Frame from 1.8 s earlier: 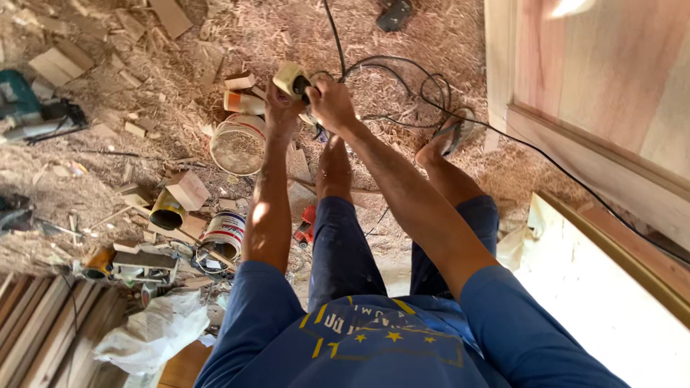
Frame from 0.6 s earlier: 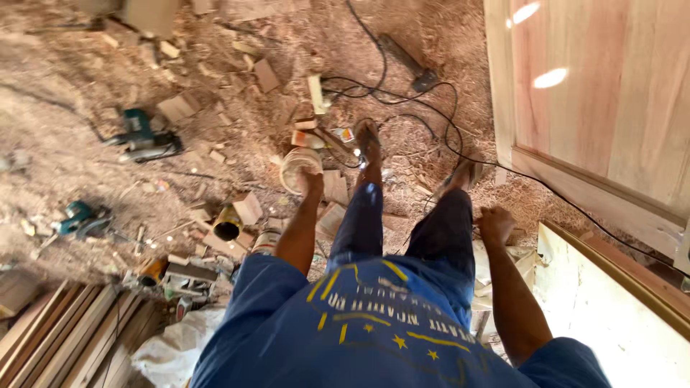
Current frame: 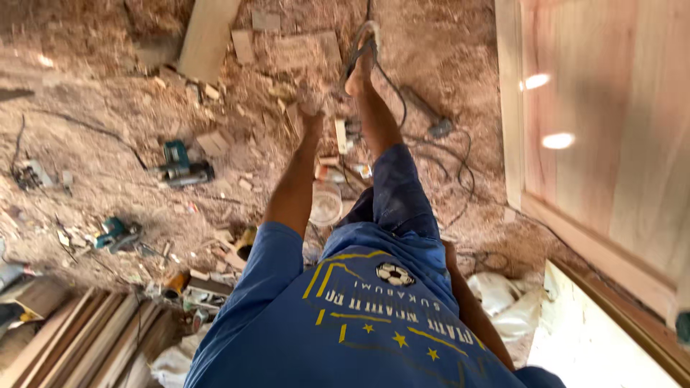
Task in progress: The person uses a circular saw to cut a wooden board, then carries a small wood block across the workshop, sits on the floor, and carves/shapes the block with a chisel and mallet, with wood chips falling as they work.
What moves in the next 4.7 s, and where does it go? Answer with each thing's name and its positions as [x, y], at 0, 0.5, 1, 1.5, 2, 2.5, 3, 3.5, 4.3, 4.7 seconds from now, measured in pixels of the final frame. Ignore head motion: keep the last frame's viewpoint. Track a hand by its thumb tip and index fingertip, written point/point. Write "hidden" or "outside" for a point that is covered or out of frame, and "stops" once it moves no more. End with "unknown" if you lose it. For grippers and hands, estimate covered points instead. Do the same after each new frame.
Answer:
square wood block: hidden outside outside [473, 104] [597, 324] [679, 319] [661, 311] [654, 300] outside outside
left hand: [323, 101]/[310, 93] outside outside [448, 130]/[424, 23] [531, 314]/[591, 313] [666, 343]/[618, 233] [631, 279]/[612, 259] [618, 297]/[581, 206] outside outside
right hand: [422, 236]/[423, 235] [418, 200]/[418, 204] [429, 111]/[428, 123] [500, 134]/[524, 90] [607, 359]/[677, 316] outside outside outside outside outside

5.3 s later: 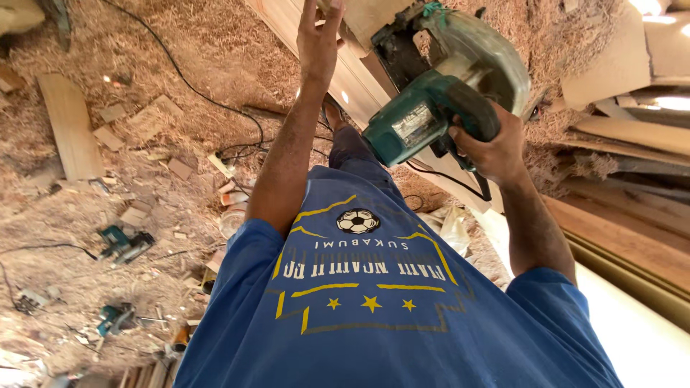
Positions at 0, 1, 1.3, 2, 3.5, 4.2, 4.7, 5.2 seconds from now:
square wood block: [372, 16] [355, 25] outside outside outside outside outside outside
teal circular saw with silver guard: [447, 92] [436, 79] [427, 76] [418, 64] [419, 49] [420, 36] [420, 28] [419, 23]
left hand: outside outside [333, 3]/outside outside [380, 53]/outside [393, 58]/outside [390, 38]/outside [388, 23]/outside
right hand: [453, 131]/[459, 120] [449, 117]/[450, 109] [441, 119]/[442, 110] [430, 112]/[435, 103] [437, 99]/[440, 93] [439, 87]/[442, 81] [439, 79]/[442, 76] [439, 73]/[441, 72]

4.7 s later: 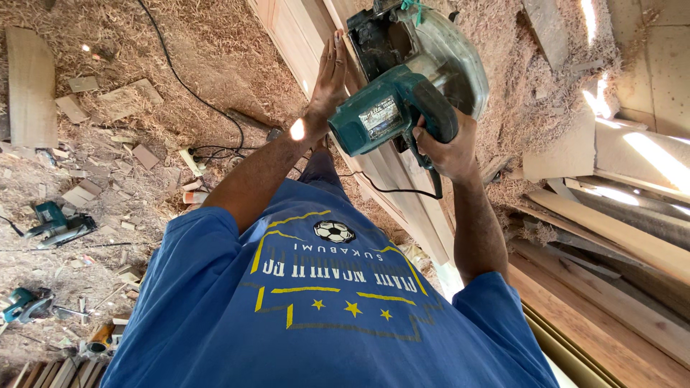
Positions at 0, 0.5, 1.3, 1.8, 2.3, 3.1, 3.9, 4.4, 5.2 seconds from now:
square wood block: [347, 26] [347, 30] [355, 48] [359, 48] [365, 59] [377, 80] [417, 156] [352, 25] [350, 45]
teal circular saw with silver guard: [410, 86] [410, 83] [413, 72] [412, 64] [411, 50] hidden [506, 145] [477, 140] [396, 134]
left hand: [383, 85]/[344, 22] [383, 74]/[348, 22] [376, 74]/[370, 50] [387, 96]/[377, 56] [388, 98]/[379, 53] [388, 103]/[373, 39] [402, 168]/[401, 145] [357, 59]/outside [351, 78]/[305, 5]
right hand: [419, 130]/[421, 128] [420, 125]/[422, 125] [421, 116]/[422, 113] [422, 110]/[424, 106] [421, 96]/[420, 85] unknown

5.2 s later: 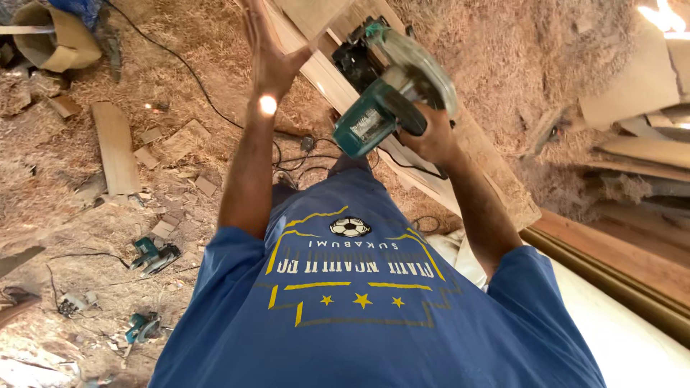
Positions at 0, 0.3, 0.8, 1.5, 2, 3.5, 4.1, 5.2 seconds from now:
square wood block: [315, 13] hidden hidden hidden hidden [337, 2] [320, 16] [310, 20]
teal circular saw with silver guard: [390, 92] [395, 87] [396, 89] [393, 78] [387, 74] [402, 74] [392, 59] [384, 45]
left hand: [328, 47]/outside [426, 123]/[423, 100] [431, 118]/[421, 103] [433, 115]/[422, 99] [431, 117]/[426, 95] [349, 48]/outside [350, 52]/outside [357, 54]/outside
right hand: [401, 132]/[402, 120] [415, 133]/[421, 116] [442, 118]/[445, 117] [465, 112]/[464, 121] [475, 42]/[461, 50] [409, 113]/[415, 103] [403, 94]/[408, 87] [400, 88]/[403, 81]

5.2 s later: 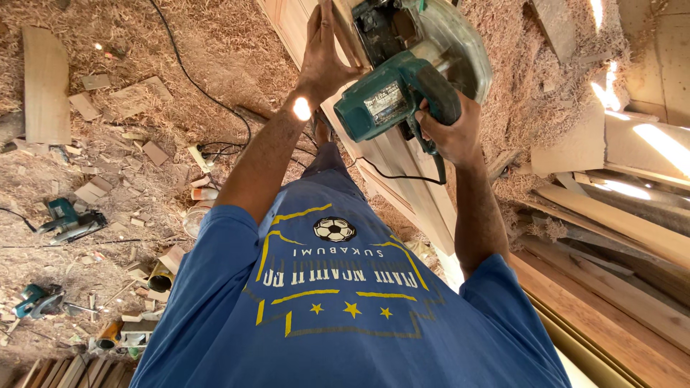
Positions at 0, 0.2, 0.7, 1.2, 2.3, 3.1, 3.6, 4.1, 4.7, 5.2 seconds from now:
square wood block: [345, 22] [345, 31] [342, 29] [343, 24] [364, 67] [314, 9] [316, 6] [307, 11] [208, 134] [107, 267]
teal circular saw with silver guard: [415, 70] [411, 68] [404, 49] [397, 37] [374, 1] [387, 2] [384, 12] [384, 11] [327, 83] [149, 88]
left hand: [379, 67]/outside [380, 68]/outside [378, 54]/outside [377, 68]/outside [382, 84]/[356, 26] [364, 61]/outside [347, 45]/outside [351, 53]/outside [226, 163]/[178, 123] [107, 298]/[99, 263]
right hand: [421, 114]/[424, 108] [421, 108]/[423, 106] [413, 91]/[417, 84] [411, 77]/[414, 72] [387, 17]/[392, 16] [394, 40]/[396, 34] [397, 52]/[399, 44] [401, 45]/[403, 36] [344, 129]/[341, 109] [149, 100]/[146, 96]

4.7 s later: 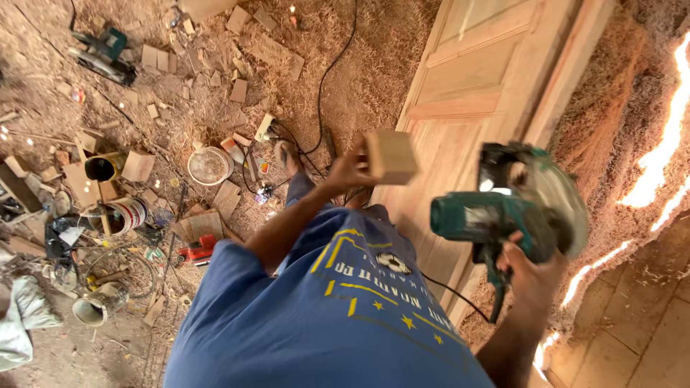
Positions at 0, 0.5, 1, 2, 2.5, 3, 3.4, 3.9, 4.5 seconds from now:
square wood block: [390, 157] [202, 148] [211, 22] outside outside outside [240, 53] [274, 180] [281, 296]
teal circular saw with silver guard: [515, 213] [396, 107] outside outside outside outside hidden hidden hidden
wood-handled chisel: hidden hidden hidden hidden outside outside [229, 11] [246, 159] [265, 312]
left hand: [383, 182]/[376, 133] [177, 168]/[192, 138] [201, 26]/[185, 1] outside outside outside [227, 50]/[225, 60] [278, 193]/[280, 195] [281, 304]/[280, 301]
right hand: [507, 243]/[517, 233] [397, 114]/[399, 112] outside outside outside outside [212, 31]/[214, 50] [250, 183]/[267, 183] [281, 313]/[285, 310]

